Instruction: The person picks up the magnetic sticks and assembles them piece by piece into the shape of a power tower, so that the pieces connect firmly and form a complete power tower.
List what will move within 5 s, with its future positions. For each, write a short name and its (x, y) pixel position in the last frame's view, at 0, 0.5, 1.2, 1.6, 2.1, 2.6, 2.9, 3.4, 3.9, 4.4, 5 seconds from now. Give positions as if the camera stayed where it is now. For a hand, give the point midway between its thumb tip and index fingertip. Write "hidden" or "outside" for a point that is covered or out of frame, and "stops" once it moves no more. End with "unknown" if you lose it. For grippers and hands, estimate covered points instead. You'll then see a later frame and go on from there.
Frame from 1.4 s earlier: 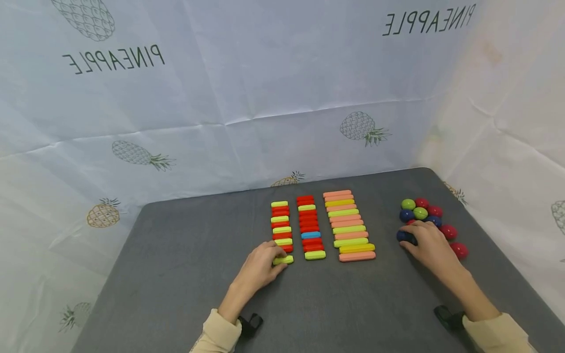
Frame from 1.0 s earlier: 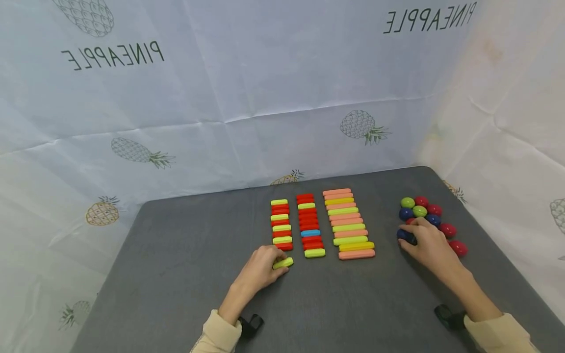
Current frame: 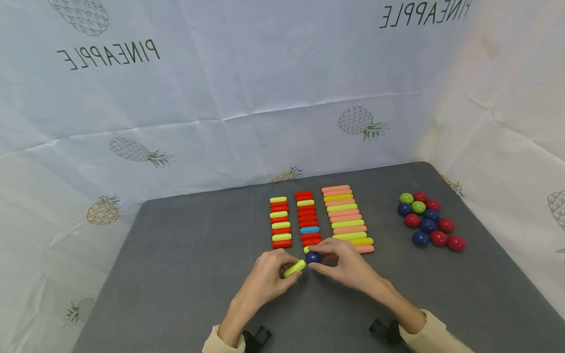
short lime-green magnetic stick: (295, 268) (293, 279) (293, 283) (291, 281) (290, 279) (292, 275) (294, 272) (290, 275) (283, 275) (273, 272) (269, 270)
dark blue magnetic ball: (313, 259) (302, 268) (276, 276) (273, 282) (273, 283) (276, 282) (277, 281) (276, 284) (271, 285) (268, 289) (265, 294)
dark blue magnetic ball: (420, 239) (420, 239) (420, 239) (420, 241) (398, 238) (332, 253) (314, 259) (304, 264) (294, 261) (281, 256) (275, 254)
left hand: (301, 275) (306, 273) (283, 282) (288, 287) (286, 289) (289, 284) (291, 282) (293, 277) (287, 275) (277, 268) (272, 264)
right hand: (310, 263) (300, 265) (402, 236) (416, 246) (395, 243) (329, 257) (311, 264) (300, 269) (290, 246) (281, 245) (280, 250)

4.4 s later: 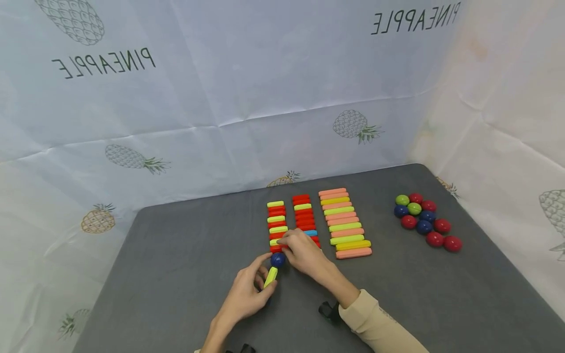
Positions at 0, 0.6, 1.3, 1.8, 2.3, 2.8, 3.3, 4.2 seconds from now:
short lime-green magnetic stick: (271, 277) (267, 274) (267, 273) (264, 273) (267, 277) (268, 285) (266, 288) (263, 296)
dark blue magnetic ball: (266, 294) (263, 299) (265, 297) (262, 297) (263, 302) (265, 307) (265, 308) (267, 318)
short red magnetic stick: (276, 249) (277, 250) (281, 251) (285, 268) (285, 270) (286, 276) (284, 276) (277, 280)
left hand: (275, 272) (270, 269) (270, 268) (266, 268) (271, 273) (276, 295) (278, 298) (275, 290)
right hand: (279, 249) (278, 254) (280, 258) (282, 275) (283, 279) (291, 277) (399, 229) (426, 238)

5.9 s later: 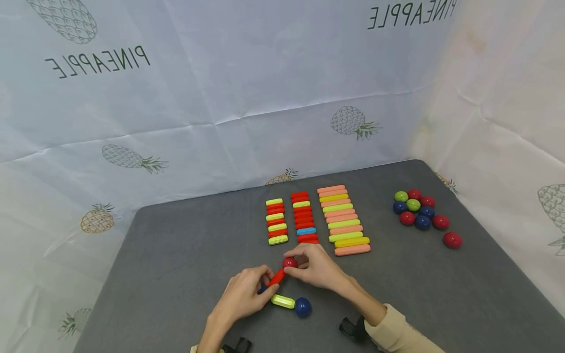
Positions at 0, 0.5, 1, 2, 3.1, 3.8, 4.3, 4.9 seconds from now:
dark blue magnetic ball: (303, 307) (302, 306) (298, 299) (295, 294) stops
short red magnetic stick: (277, 278) (277, 279) (268, 283) stops
red magnetic ball: (290, 264) (287, 263) (274, 264) (268, 263) (270, 262) stops
short lime-green magnetic stick: (278, 239) (278, 239) (278, 239) (278, 255) (281, 275) stops
short red magnetic stick: (277, 233) (277, 233) (277, 233) (277, 233) (277, 233) (273, 235) (275, 245) (269, 248)
right hand: (284, 269) (280, 267) (270, 253) (273, 261) (276, 279) (272, 240) (274, 248) (265, 254)

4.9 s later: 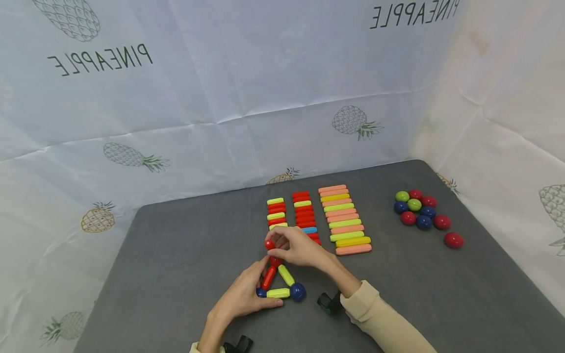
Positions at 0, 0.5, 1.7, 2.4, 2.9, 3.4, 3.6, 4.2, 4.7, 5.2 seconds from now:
short lime-green magnetic stick: (278, 293) (278, 293) (278, 294) (282, 307) (286, 290) (283, 284) (282, 275) (281, 271) stops
dark blue magnetic ball: (298, 291) (298, 291) (298, 292) (299, 296) (296, 274) (285, 266) (276, 257) stops
dark blue magnetic ball: (261, 292) (261, 292) (261, 294) (264, 317) (274, 309) (281, 306) (288, 294) (289, 289) stops
short red magnetic stick: (269, 277) (269, 277) (269, 279) (266, 295) (266, 287) (266, 291) (270, 288) (272, 287) stops
red magnetic ball: (277, 262) (277, 262) (278, 262) (269, 274) (261, 271) (251, 282) stops
short lime-green magnetic stick: (286, 276) (286, 276) (286, 276) (283, 285) (278, 272) (269, 273) (264, 271) stops
short red magnetic stick: (271, 247) (273, 254) (273, 256) (264, 269) (255, 265) (247, 277) stops
short lime-green magnetic stick: (277, 226) (277, 226) (274, 229) (276, 240) (278, 244) (281, 246) (279, 247) (271, 247) stops
left hand: (277, 279) (277, 279) (277, 280) (270, 292) (269, 282) (264, 289) stops
right hand: (267, 253) (268, 261) (273, 233) (269, 244) (273, 250) (276, 252) (275, 253) (266, 252) (274, 231) (272, 230)

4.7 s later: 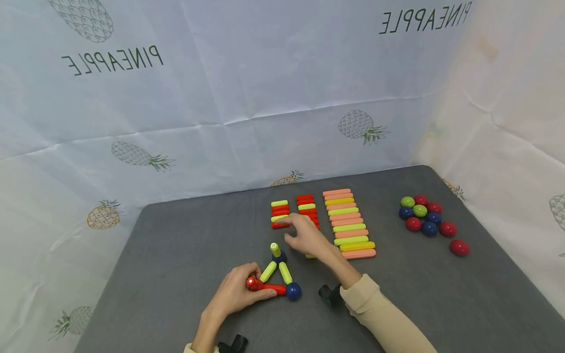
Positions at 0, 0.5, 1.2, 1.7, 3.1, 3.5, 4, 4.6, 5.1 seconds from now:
short red magnetic stick: (281, 225) (280, 230) (280, 232) (291, 264) (291, 276) stops
red magnetic ball: (459, 248) (459, 248) (459, 248) (459, 248) hidden (458, 246) (411, 209) (288, 212) (266, 233)
right hand: (279, 233) (277, 232) (275, 237) (287, 270) (450, 233) (455, 247) (408, 207) (282, 215) (260, 236)

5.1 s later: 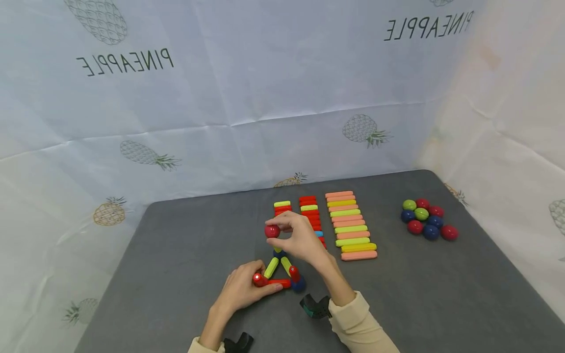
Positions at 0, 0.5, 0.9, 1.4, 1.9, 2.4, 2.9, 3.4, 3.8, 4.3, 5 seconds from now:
red magnetic ball: (415, 227) (415, 227) (415, 227) (415, 227) (413, 226) (412, 224) (399, 218) (309, 240) (289, 266) stops
right hand: (265, 235) (267, 243) (266, 244) (283, 225) (380, 209) (408, 225) (395, 220) (304, 246) (283, 273) (305, 257) (402, 213)

